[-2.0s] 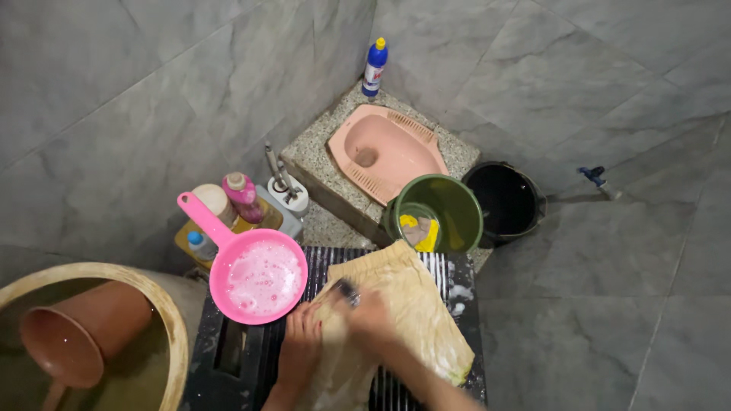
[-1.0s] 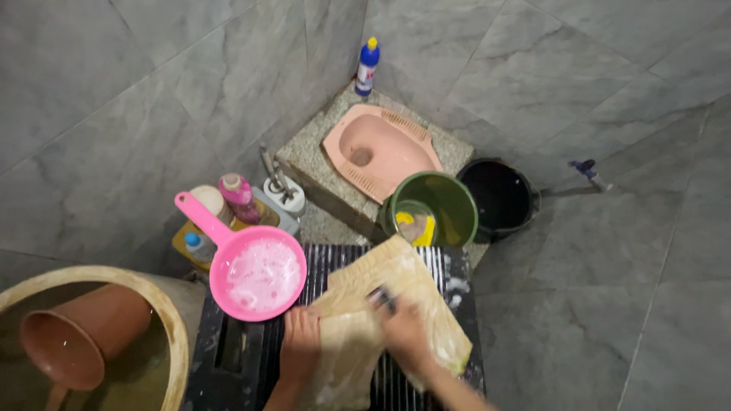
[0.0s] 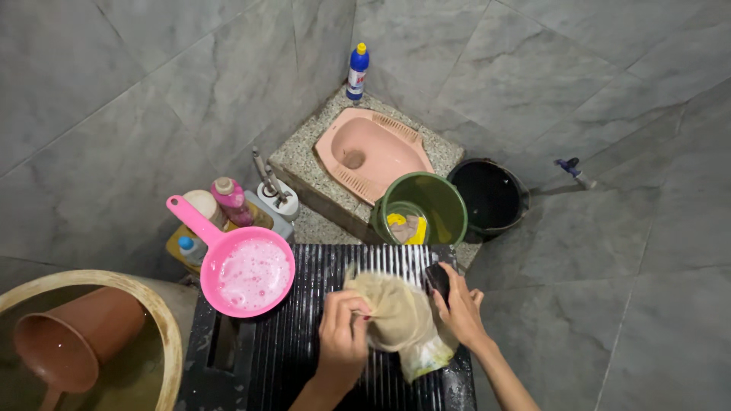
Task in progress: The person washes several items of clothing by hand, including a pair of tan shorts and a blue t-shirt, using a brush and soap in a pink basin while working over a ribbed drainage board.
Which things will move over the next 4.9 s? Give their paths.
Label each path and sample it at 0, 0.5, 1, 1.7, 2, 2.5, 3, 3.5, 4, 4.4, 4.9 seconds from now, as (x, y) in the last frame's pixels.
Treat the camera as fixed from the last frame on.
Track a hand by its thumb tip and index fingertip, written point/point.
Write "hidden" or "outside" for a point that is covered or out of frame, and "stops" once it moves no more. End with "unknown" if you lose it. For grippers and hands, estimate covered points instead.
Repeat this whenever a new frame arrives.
tan shorts: (397, 320) (373, 285) (461, 193) (408, 227) stops
black scrub brush: (437, 281) (426, 288) (410, 297) stops
black ribbed washboard: (326, 333) (326, 333) (326, 333) (336, 319) (335, 321) (345, 324) (345, 330) (342, 331) (340, 335) stops
pink basin with handle: (247, 272) (247, 272) (247, 272) (247, 272) (248, 270) (256, 279) (258, 310) (251, 313) stops
left hand: (358, 312)/(360, 309) (396, 287)/(396, 283) (306, 280)/(301, 266) (203, 290)/(205, 293) (213, 294)/(201, 300) (228, 311)/(205, 309) (226, 343)/(204, 336) (221, 347)/(192, 335) (220, 346)/(196, 334) (221, 342)/(196, 332) (180, 315)/(191, 313)
right hand: (435, 293)/(444, 266) (398, 320)/(398, 263) (484, 181)/(476, 172) (463, 279)/(459, 289) (438, 293)/(450, 289) (445, 305)/(458, 297) (448, 326)/(466, 312) (473, 318)/(480, 306) (350, 275)/(325, 267) (360, 274)/(352, 275) (364, 263)/(363, 267)

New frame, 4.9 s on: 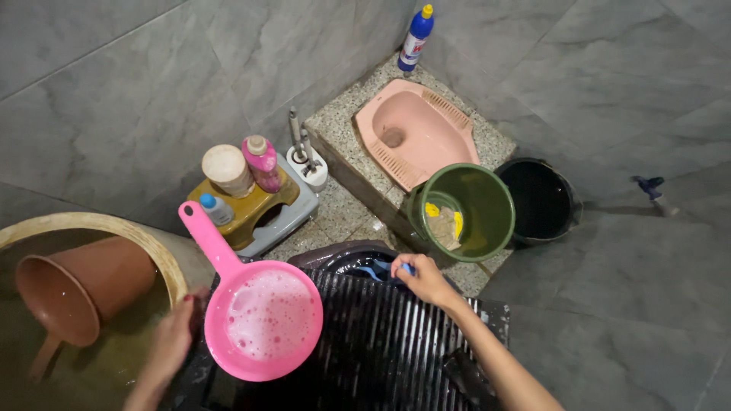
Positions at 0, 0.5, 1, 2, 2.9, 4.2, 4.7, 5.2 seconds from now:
blue t-shirt: (394, 269) (407, 269) (407, 269) (402, 338) (389, 340) (378, 363) stops
left hand: (185, 298)/(198, 294) (380, 284)/(382, 243) (371, 273)/(366, 266) (371, 273)/(380, 265) (357, 275)/(359, 273) (353, 284)/(356, 269) (363, 260)/(364, 254) (363, 260)/(364, 253)
right hand: (397, 271)/(395, 274) (406, 265)/(403, 271) (425, 262)/(420, 272) outside (398, 367)/(398, 336) (386, 277)/(382, 275) (406, 264)/(393, 260) (413, 258)/(408, 250)

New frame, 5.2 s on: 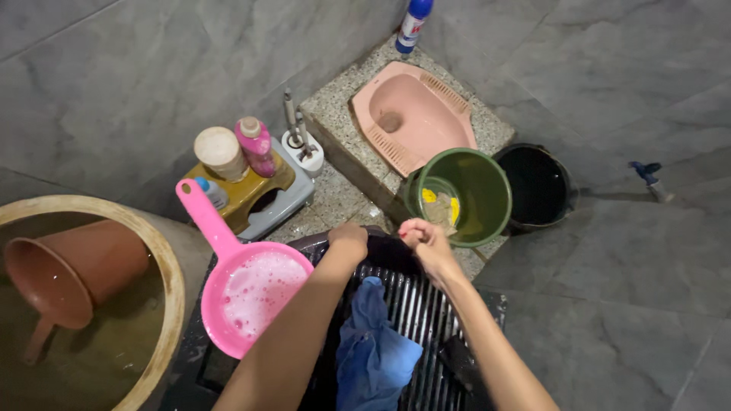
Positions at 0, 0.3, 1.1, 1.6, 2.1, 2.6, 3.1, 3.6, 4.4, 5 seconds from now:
black garment: (391, 253) (383, 256) (382, 257) (382, 257) (406, 245) (503, 202) (438, 202) stops
left hand: (359, 246)/(359, 239) (360, 246)/(359, 239) (365, 253)/(362, 245) (352, 251)/(348, 246) stops
right hand: (409, 243)/(404, 235) (395, 254)/(385, 246) (346, 256)/(349, 256) (382, 257)/(385, 256) (439, 235)/(443, 244) (569, 180)/(567, 200) (505, 182)/(496, 186) (366, 265)/(357, 254) (381, 244)/(372, 245) (490, 208)/(474, 226)

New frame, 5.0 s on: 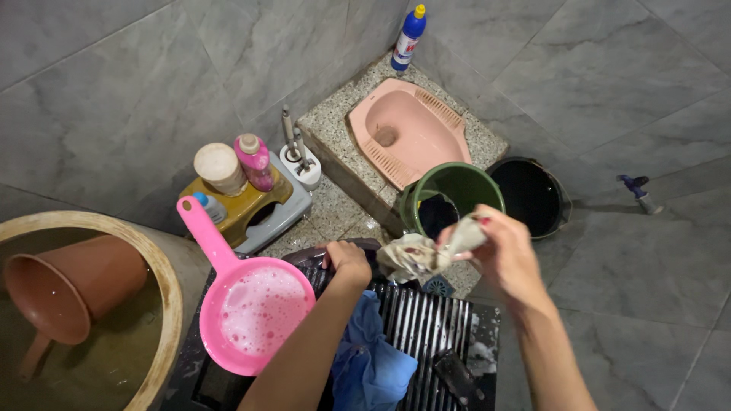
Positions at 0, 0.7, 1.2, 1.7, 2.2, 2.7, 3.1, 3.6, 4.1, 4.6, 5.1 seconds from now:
black ribbed washboard: (340, 354) (338, 356) (336, 358) (340, 354) (338, 354) (338, 355) (333, 351) (335, 350) (343, 341) (338, 331) (342, 336)
pink basin with handle: (257, 315) (257, 315) (257, 315) (257, 315) (257, 315) (257, 315) (257, 315) (257, 315) (264, 292) (250, 283) (259, 274)
cream patterned cloth: (425, 251) (375, 343) (377, 343) (377, 343) (377, 343) hidden hidden hidden hidden hidden hidden
cream patterned cloth: hidden hidden hidden (391, 265) (506, 328) (373, 346) (382, 317) stops
left hand: (353, 263)/(345, 262) (353, 267)/(345, 262) (354, 266)/(345, 263) (353, 268)/(345, 264) (357, 265)/(349, 265) (355, 267)/(350, 262) (355, 278)/(353, 272) (350, 281)/(347, 270) (351, 266)/(352, 255) (341, 251)/(343, 241) (381, 244)/(386, 237)
right hand: (482, 220)/(467, 238) (386, 295)/(380, 297) (354, 277)/(353, 273) (434, 276)/(431, 287) (633, 361)/(580, 373) (432, 390)/(421, 397) (439, 344)/(432, 339) (482, 344)/(484, 340) (490, 329)/(482, 328) (485, 309)/(479, 308) (426, 315)/(439, 280)

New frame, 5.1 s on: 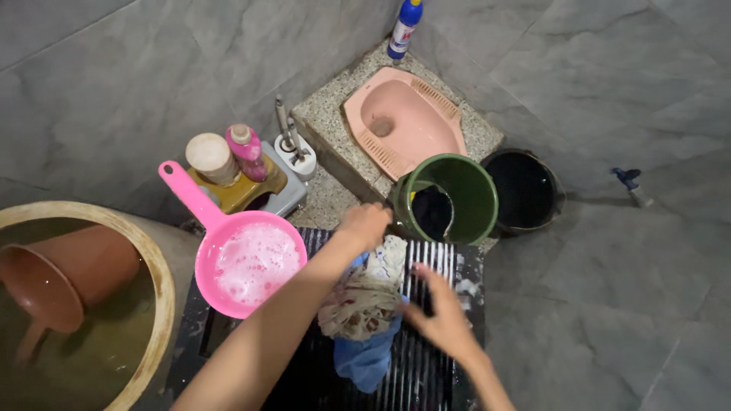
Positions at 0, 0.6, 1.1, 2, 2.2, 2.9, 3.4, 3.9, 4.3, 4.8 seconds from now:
blue t-shirt: (365, 354) (365, 354) (346, 338) (364, 366) outside (358, 402) (373, 371) (380, 367) (384, 361) outside
cream patterned cloth: (363, 297) (362, 305) (293, 356) (249, 357) (220, 369) stops
left hand: (370, 234)/(376, 228) (352, 330)/(369, 292) (275, 381)/(299, 358) (260, 364)/(254, 330) (350, 324)/(370, 270) (332, 309)/(351, 297) (355, 285)/(377, 268) (364, 298)/(376, 278) (359, 287)/(376, 276) (377, 324)/(392, 295)
right hand: (412, 304)/(426, 270) (383, 335)/(386, 302) (366, 338)/(367, 319) (406, 313)/(400, 316) (402, 322)/(394, 314) (435, 325)/(448, 337) (445, 320)/(441, 323) (420, 332)/(420, 335) (427, 319)/(433, 329) (485, 303)/(481, 324)

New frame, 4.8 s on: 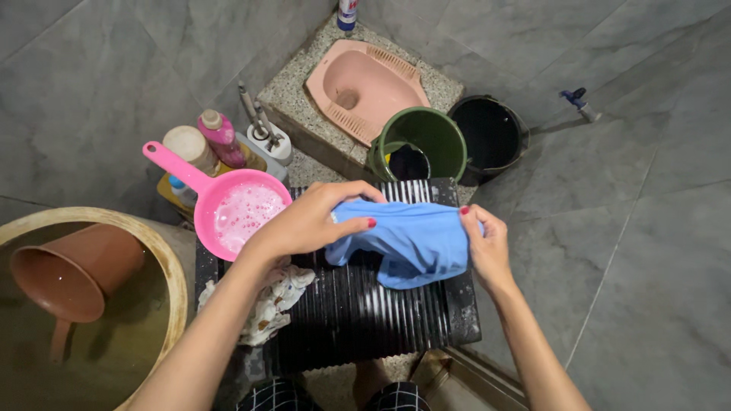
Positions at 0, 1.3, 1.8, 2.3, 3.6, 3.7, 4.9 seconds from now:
black scrub brush: (427, 225) (427, 225) hidden hidden (232, 221) (245, 222) (340, 227)
blue t-shirt: (405, 240) (397, 250) (378, 257) (381, 247) (386, 236) (382, 221) (383, 250)
left hand: (368, 229)/(377, 204) (354, 213)/(382, 187) (358, 213)/(358, 178) (335, 255)/(346, 176) (352, 260)/(343, 247) (346, 261)/(344, 244) (354, 274)/(351, 266)
right hand: (463, 211)/(463, 232) (437, 271)/(440, 269) (408, 219)/(397, 198) (400, 213)/(401, 201) (253, 231)/(253, 208) (244, 225)/(250, 219) (355, 236)/(334, 231)

